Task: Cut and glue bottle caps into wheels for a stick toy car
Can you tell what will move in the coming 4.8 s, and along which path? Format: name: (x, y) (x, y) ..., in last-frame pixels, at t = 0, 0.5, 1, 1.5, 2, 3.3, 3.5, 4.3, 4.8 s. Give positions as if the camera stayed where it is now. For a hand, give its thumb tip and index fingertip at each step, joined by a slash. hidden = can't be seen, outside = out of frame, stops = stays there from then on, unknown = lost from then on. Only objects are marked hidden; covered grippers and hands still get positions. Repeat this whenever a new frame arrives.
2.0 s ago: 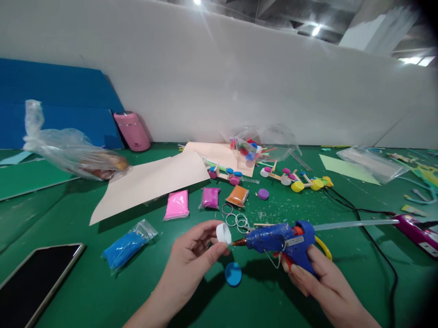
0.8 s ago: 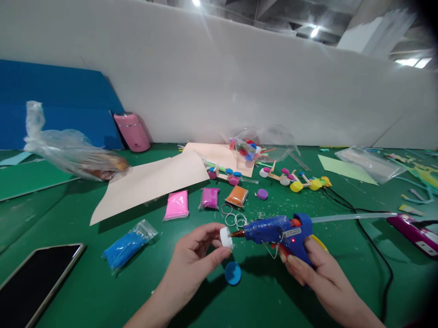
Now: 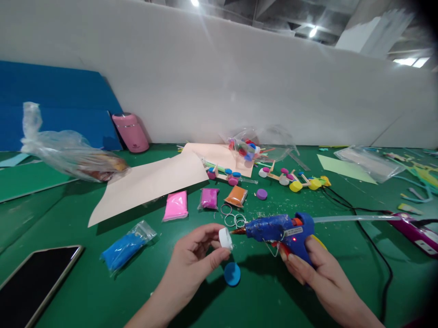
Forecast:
blue hot glue gun: (285, 232) (284, 236) (284, 236) (285, 241) (285, 240) (307, 215) stops
white bottle cap: (225, 239) (224, 237) (224, 237) (223, 236) (223, 236) (215, 227) (215, 228) (226, 238) (228, 241)
blue bottle cap: (232, 274) (232, 274) (232, 274) (232, 274) (232, 274) (232, 274) (232, 277) (237, 237) (235, 239)
left hand: (224, 245)/(223, 228) (224, 245)/(223, 229) (224, 244)/(222, 228) (222, 242)/(220, 227) (222, 241)/(220, 226) (214, 232)/(210, 218) (215, 233)/(210, 218) (225, 248)/(224, 229) (227, 250)/(228, 230)
right hand: (283, 253)/(277, 248) (285, 258)/(277, 252) (284, 257)/(275, 252) (285, 262)/(278, 257) (284, 264)/(277, 254) (283, 245)/(278, 227) (231, 291)/(221, 261) (235, 250)/(229, 226) (234, 251)/(227, 228)

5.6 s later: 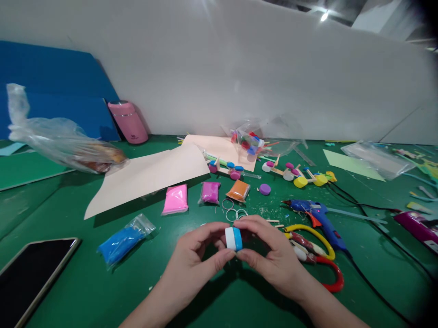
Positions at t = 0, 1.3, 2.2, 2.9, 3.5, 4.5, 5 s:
white bottle cap: (230, 239) (230, 241) (230, 242) (231, 244) (234, 244) stops
blue bottle cap: (237, 239) (238, 242) (239, 244) (239, 248) (243, 242) (245, 242) (242, 246)
left hand: (228, 248)/(230, 227) (230, 251)/(232, 232) (230, 247)/(231, 235) (229, 252)/(231, 232) (225, 252)/(235, 234) (227, 258)/(235, 234) (230, 253)/(237, 238)
right hand: (236, 250)/(230, 225) (236, 252)/(230, 228) (234, 258)/(229, 224) (236, 258)/(226, 232) (244, 246)/(236, 223) (241, 253)/(233, 230) (240, 260)/(232, 233)

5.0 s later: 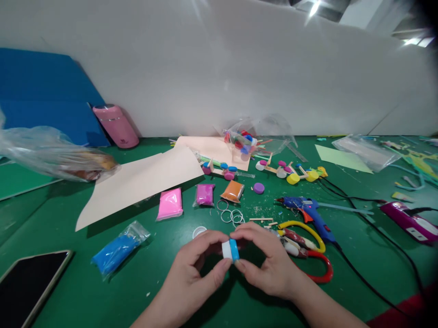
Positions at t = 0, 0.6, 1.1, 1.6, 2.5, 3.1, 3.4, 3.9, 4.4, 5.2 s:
white bottle cap: (227, 251) (227, 252) (227, 250) (227, 245) (228, 247) (228, 245) (228, 243) (228, 244) (229, 245) (227, 240)
blue bottle cap: (234, 250) (235, 251) (234, 249) (234, 243) (235, 245) (234, 244) (234, 243) (235, 243) (235, 242) (230, 239)
left hand: (224, 256)/(230, 241) (223, 258)/(229, 242) (222, 258)/(228, 242) (223, 254)/(230, 236) (224, 256)/(232, 238) (222, 255)/(227, 235) (224, 254)/(228, 233) (223, 255)/(228, 230) (224, 255)/(231, 234) (190, 228)/(192, 228)
right hand: (234, 262)/(226, 236) (234, 263)/(228, 239) (233, 260)/(227, 237) (232, 256)/(225, 231) (231, 257)/(225, 233) (231, 255)/(225, 232) (231, 254)/(224, 232) (232, 241)/(224, 235) (229, 246)/(222, 238) (228, 250)/(219, 231)

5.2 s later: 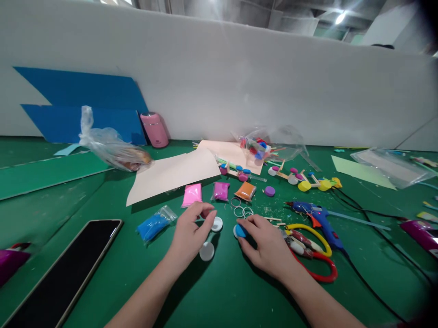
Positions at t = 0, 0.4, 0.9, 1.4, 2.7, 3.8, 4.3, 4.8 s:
blue hot glue gun: (315, 213) (315, 213) (315, 213) (315, 213) (315, 213) (316, 213) (328, 205) (293, 198)
white bottle cap: (237, 232) (236, 227) (236, 226) (235, 226) (234, 221) stops
blue bottle cap: (240, 231) (238, 225) (238, 223) (240, 228) (233, 225) stops
white bottle cap: (207, 251) (207, 252) (207, 252) (207, 253) (206, 243) (203, 187) (226, 204) (225, 206)
left hand: (210, 212)/(211, 212) (214, 240)/(216, 227) (213, 256)/(211, 242) (212, 257)/(211, 246) (207, 243)/(207, 239) (196, 189)/(190, 178) (220, 204)/(222, 198) (217, 205)/(223, 199)
right hand: (239, 236)/(231, 220) (238, 230)/(232, 211) (237, 230)/(231, 212) (235, 232)/(231, 221) (234, 230)/(229, 214) (318, 223)/(324, 213) (322, 216)/(321, 217) (294, 211)/(289, 209)

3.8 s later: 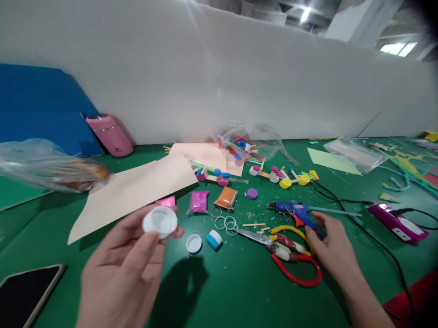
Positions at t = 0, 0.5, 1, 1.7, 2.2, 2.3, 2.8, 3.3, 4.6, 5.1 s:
blue hot glue gun: (298, 212) (309, 203) (274, 206) (256, 224) (261, 237) (261, 237) (259, 240) (260, 237) (260, 232) (260, 231)
white bottle cap: (160, 221) (198, 233) (196, 234) (194, 238) (197, 238) (196, 238) (197, 239) stops
left hand: (151, 225)/(144, 208) (192, 230)/(195, 219) (189, 230)/(197, 221) (193, 233)/(201, 226) (194, 236)/(200, 224) (195, 236)/(200, 224) (197, 237)/(201, 227) stops
right hand: (302, 223)/(306, 211) (305, 216)/(303, 215) (277, 222)/(272, 217) (258, 247)/(252, 233) (263, 262)/(256, 248) (263, 261)/(255, 245) (262, 265)/(254, 252) (262, 263)/(255, 254) (262, 255)/(255, 248) (261, 253)/(254, 245)

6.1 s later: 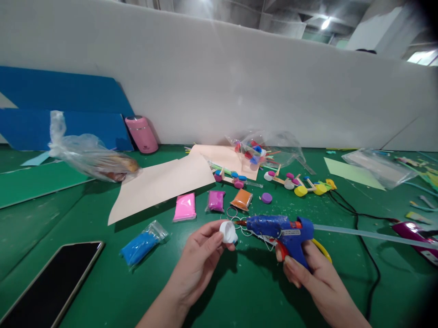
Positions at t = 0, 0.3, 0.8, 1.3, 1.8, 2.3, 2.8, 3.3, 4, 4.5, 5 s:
blue hot glue gun: (283, 231) (283, 231) (283, 234) (284, 233) (285, 235) (285, 236) (285, 240) (286, 238) (288, 244) (289, 247) (288, 248)
right hand: (283, 254)/(275, 249) (283, 253)/(274, 247) (284, 255)/(276, 252) (283, 255)/(275, 249) (284, 259)/(276, 253) (284, 259)/(278, 255) (284, 262)/(277, 257) (286, 261)/(280, 255) (287, 266)/(280, 268) (287, 270)/(280, 269) (287, 274)/(279, 267)

